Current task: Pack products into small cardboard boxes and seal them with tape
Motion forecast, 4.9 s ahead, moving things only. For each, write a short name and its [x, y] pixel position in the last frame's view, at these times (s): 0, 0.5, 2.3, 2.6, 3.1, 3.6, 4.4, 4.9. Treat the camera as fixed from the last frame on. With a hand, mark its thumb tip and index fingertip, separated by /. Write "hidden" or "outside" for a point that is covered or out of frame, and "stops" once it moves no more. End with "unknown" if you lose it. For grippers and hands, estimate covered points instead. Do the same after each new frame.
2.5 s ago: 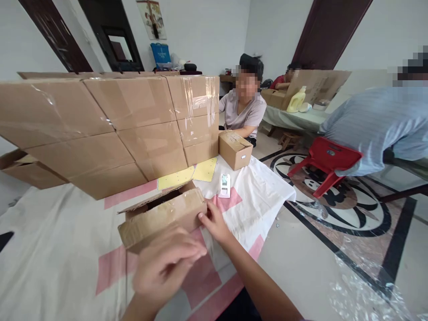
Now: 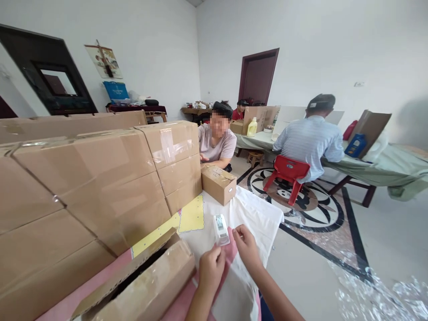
left hand: [220, 249]/[219, 266] [220, 251]/[221, 257] [219, 250]/[222, 235] [217, 248]/[221, 237] stops
right hand: [232, 228]/[237, 240] [229, 228]/[228, 231] [221, 231]/[227, 237] [220, 232]/[223, 242] [223, 234]/[225, 243] [223, 238]/[223, 246] [222, 242]/[223, 247] [220, 244]/[219, 247]

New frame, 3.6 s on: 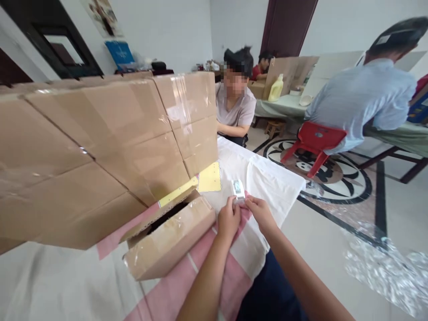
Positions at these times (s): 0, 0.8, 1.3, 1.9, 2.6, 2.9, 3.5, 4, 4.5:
left hand: [237, 206]/[238, 199] [235, 206]/[238, 199] [236, 206]/[237, 199] [238, 205]/[238, 200] [238, 205]/[244, 199] [237, 206]/[246, 200] stops

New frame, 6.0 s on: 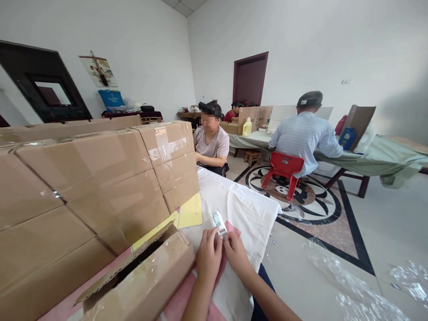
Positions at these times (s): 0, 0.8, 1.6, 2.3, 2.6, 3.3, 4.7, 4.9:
strip of clear tape: hidden hidden hidden hidden hidden [172, 253] [143, 253] [142, 259]
left hand: [218, 237]/[220, 229] [218, 236]/[220, 229] [218, 236]/[220, 230] [218, 236]/[220, 229] [216, 236]/[218, 229] [156, 262]/[157, 250] [131, 261]/[134, 268] [128, 269]/[130, 278]
right hand: [224, 237]/[226, 245] [225, 236]/[225, 243] [226, 236]/[225, 243] [225, 241]/[221, 247] [224, 244]/[222, 248] [192, 253]/[193, 265] [152, 261]/[153, 232] [151, 260]/[151, 237]

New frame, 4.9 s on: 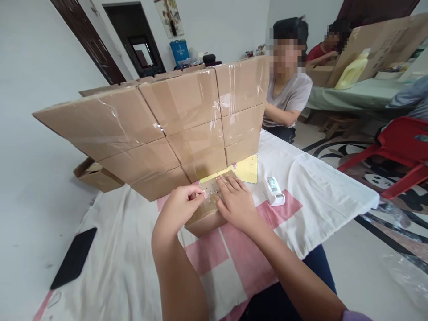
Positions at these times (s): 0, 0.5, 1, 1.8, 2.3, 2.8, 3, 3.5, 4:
left hand: [205, 194]/[206, 201] [201, 199]/[203, 205] [201, 192]/[201, 194] [204, 199]/[204, 200] [203, 201]/[202, 201] [205, 197]/[202, 197] [204, 196]/[202, 196] [204, 197]/[199, 193] [202, 196]/[195, 192]
right hand: [219, 196]/[218, 179] [220, 195]/[218, 180] [220, 194]/[218, 179] [220, 194]/[218, 181] [221, 199]/[218, 183] [221, 201]/[218, 185] [221, 202]/[218, 186] [242, 211]/[238, 173] [240, 221]/[236, 174]

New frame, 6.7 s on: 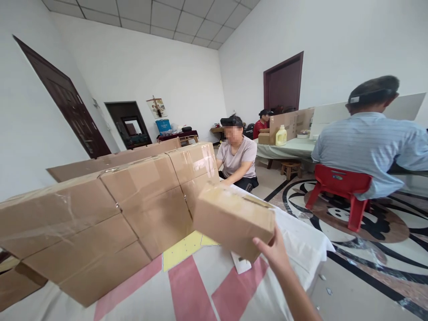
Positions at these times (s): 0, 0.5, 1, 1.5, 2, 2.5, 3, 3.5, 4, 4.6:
taped small cardboard box: [234, 220] [251, 208] [225, 211] [190, 215] hidden hidden hidden hidden hidden hidden
small yellow snack pack: hidden hidden [49, 255] [49, 255] [49, 255] [47, 246] stops
right hand: [251, 235]/[259, 212] [251, 220]/[272, 208] unknown

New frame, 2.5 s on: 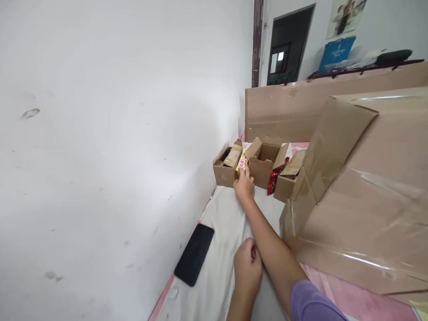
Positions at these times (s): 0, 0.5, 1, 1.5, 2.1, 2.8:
left hand: [257, 247]/[259, 253] [234, 207]/[214, 196] [233, 182]/[216, 174] [230, 177]/[215, 168] [230, 174]/[213, 167] unknown
right hand: [238, 180]/[240, 167] [241, 179]/[243, 164] [242, 175]/[245, 163] stops

